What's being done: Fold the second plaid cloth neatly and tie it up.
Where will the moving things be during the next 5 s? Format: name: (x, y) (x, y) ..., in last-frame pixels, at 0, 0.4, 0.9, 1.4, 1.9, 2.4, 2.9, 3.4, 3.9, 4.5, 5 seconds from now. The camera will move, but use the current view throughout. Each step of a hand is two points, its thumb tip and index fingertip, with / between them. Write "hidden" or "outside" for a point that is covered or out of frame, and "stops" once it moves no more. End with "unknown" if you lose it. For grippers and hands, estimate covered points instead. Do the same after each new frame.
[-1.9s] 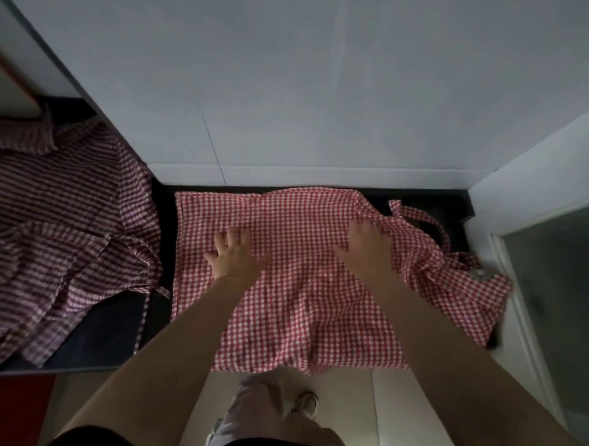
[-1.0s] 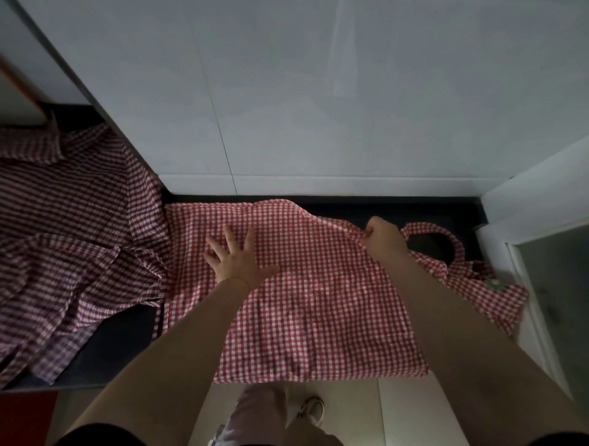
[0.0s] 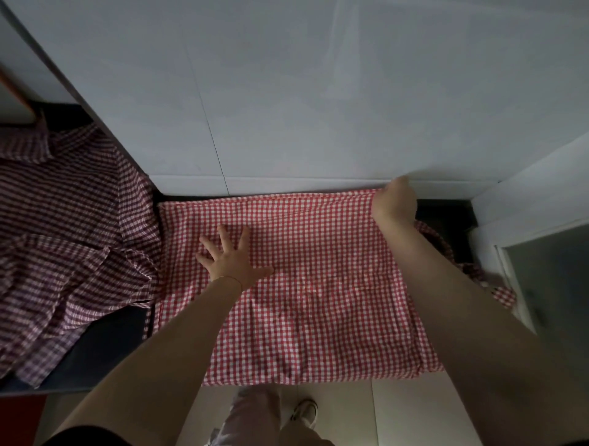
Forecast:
red and white gingham apron: (315, 285) (311, 290) (313, 285) (313, 285) (317, 286) (315, 298) (316, 286) (318, 281) (318, 265) (321, 271) (321, 273)
left hand: (275, 267)/(244, 227) (276, 264)/(244, 223) (259, 274)/(248, 261) (258, 383)/(271, 402) (247, 381)/(243, 379) (289, 365)/(276, 338) (258, 381)/(265, 347) (257, 325)/(255, 312) (270, 323)/(253, 301) (306, 286)/(315, 252) (263, 259)/(263, 260)
right hand: (391, 190)/(403, 183) (314, 252)/(323, 226) (288, 306)/(297, 271) (315, 391)/(312, 405) (336, 378)/(332, 379) (314, 352)/(323, 328) (327, 378)/(330, 361) (347, 315)/(350, 302) (318, 326)/(338, 305) (359, 291)/(367, 280) (411, 261)/(405, 257)

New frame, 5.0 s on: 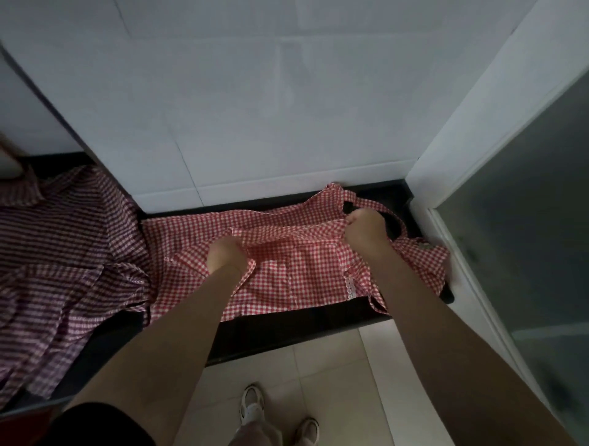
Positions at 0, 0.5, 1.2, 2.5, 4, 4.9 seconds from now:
red and white gingham apron: (294, 259) (292, 269) (295, 289) (277, 269) (312, 270) (290, 281)
left hand: (238, 247)/(239, 250) (203, 235)/(220, 227) (212, 269)/(189, 277) (198, 217)/(199, 212) (207, 239)/(203, 256) (189, 240)/(189, 240)
right hand: (354, 221)/(351, 222) (366, 218)/(372, 229) (386, 246)/(389, 240) (324, 199)/(324, 205) (248, 263)/(252, 232) (268, 242)/(280, 219)

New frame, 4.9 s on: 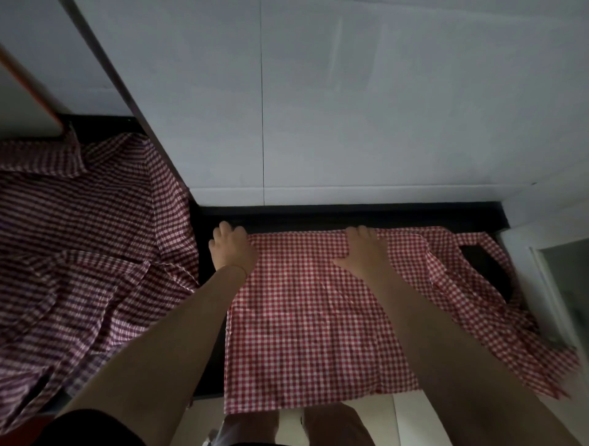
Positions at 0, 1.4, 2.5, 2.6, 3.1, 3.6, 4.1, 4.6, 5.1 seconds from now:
red and white gingham apron: (354, 311) (368, 305) (353, 300) (352, 303) (363, 306) (346, 302) (322, 290) (320, 290) (328, 289)
left hand: (243, 244)/(242, 242) (361, 271)/(348, 236) (365, 276)/(331, 224) (362, 280)/(332, 226) (394, 260)/(389, 245) (373, 312)/(362, 245) (394, 299)/(365, 258) (386, 321)/(371, 249) (384, 284)/(361, 246)
right hand: (331, 258)/(347, 232) (381, 232)/(381, 229) (415, 221)/(430, 220) (414, 228)/(430, 223) (430, 226)/(445, 220) (499, 268)/(497, 264) (428, 283)/(450, 253) (474, 259)/(471, 257) (438, 261)/(439, 252)

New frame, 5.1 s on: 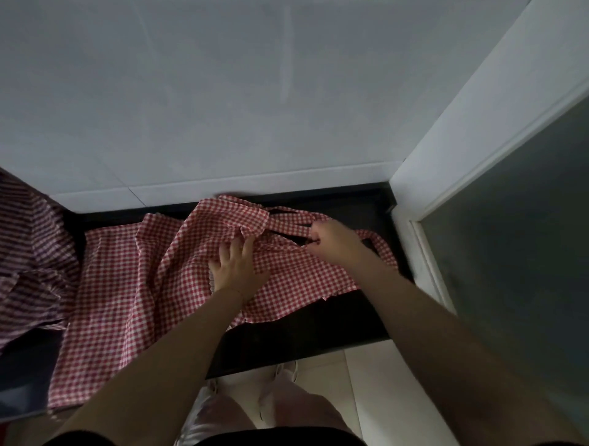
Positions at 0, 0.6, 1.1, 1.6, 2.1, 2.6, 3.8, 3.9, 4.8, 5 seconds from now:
red and white gingham apron: (204, 280) (217, 286) (251, 297) (232, 291) (235, 289) (238, 286) (232, 309) (231, 310) (251, 264) (251, 264)
left hand: (270, 270)/(248, 236) (277, 267)/(263, 238) (263, 254)/(249, 232) (241, 254)/(218, 216) (247, 224)/(241, 214) (254, 216)/(250, 214) (164, 252)/(152, 252) (146, 254)/(137, 254) (145, 292)/(145, 270) (143, 295)/(146, 270)
right hand: (310, 240)/(315, 232) (304, 260)/(319, 243) (342, 219)/(340, 219) (290, 226)/(301, 216) (305, 222)/(306, 221) (290, 214)/(291, 214) (299, 222)/(306, 221) (304, 220)/(311, 217) (308, 276)/(306, 264) (306, 280)/(306, 266)

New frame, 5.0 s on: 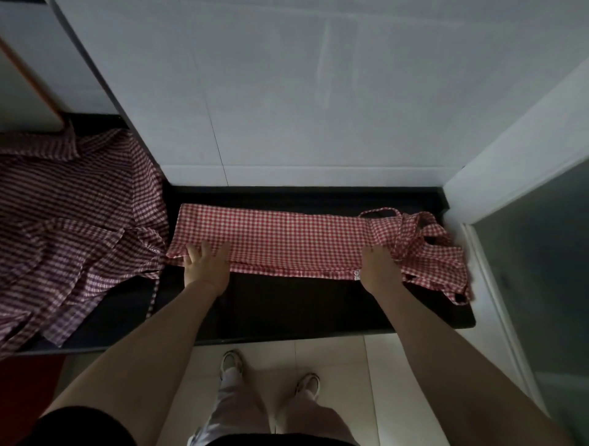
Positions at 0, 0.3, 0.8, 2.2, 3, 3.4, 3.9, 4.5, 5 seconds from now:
red and white gingham apron: (318, 246) (317, 245) (318, 245) (303, 257) (276, 252) (277, 248) stops
left hand: (223, 261)/(225, 240) (223, 262)/(227, 242) (171, 269)/(180, 262) (349, 260)/(346, 237) (306, 252)/(292, 234) (313, 252)/(292, 229) (320, 257)/(290, 230) (320, 265)/(289, 229) (321, 266)/(302, 237)
right hand: (366, 266)/(365, 254) (351, 270)/(363, 255) (288, 265)/(308, 243) (375, 245)/(376, 228) (403, 252)/(411, 257) (410, 249)/(411, 231) (365, 245)/(362, 221) (369, 247)/(361, 220) (385, 233)/(374, 226)

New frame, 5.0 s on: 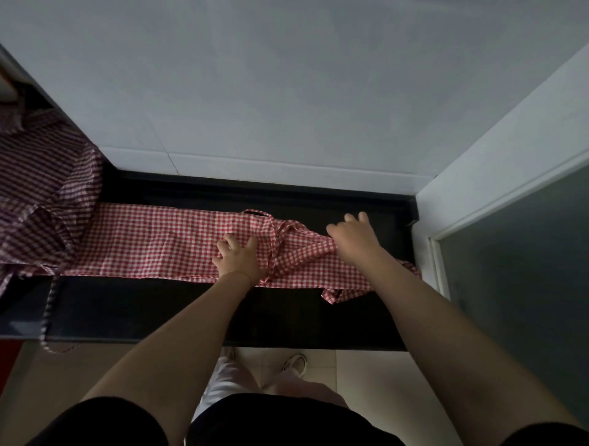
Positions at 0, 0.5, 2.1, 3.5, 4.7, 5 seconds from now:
left hand: (268, 270)/(252, 236) (264, 269)/(252, 239) (273, 258)/(247, 237) (274, 272)/(244, 234) (270, 272)/(245, 236) (267, 274)/(246, 238)
right hand: (339, 241)/(330, 232) (364, 245)/(373, 244) (407, 272)/(413, 263) (360, 257)/(361, 258) (304, 249)/(307, 244) (303, 237)/(303, 234)

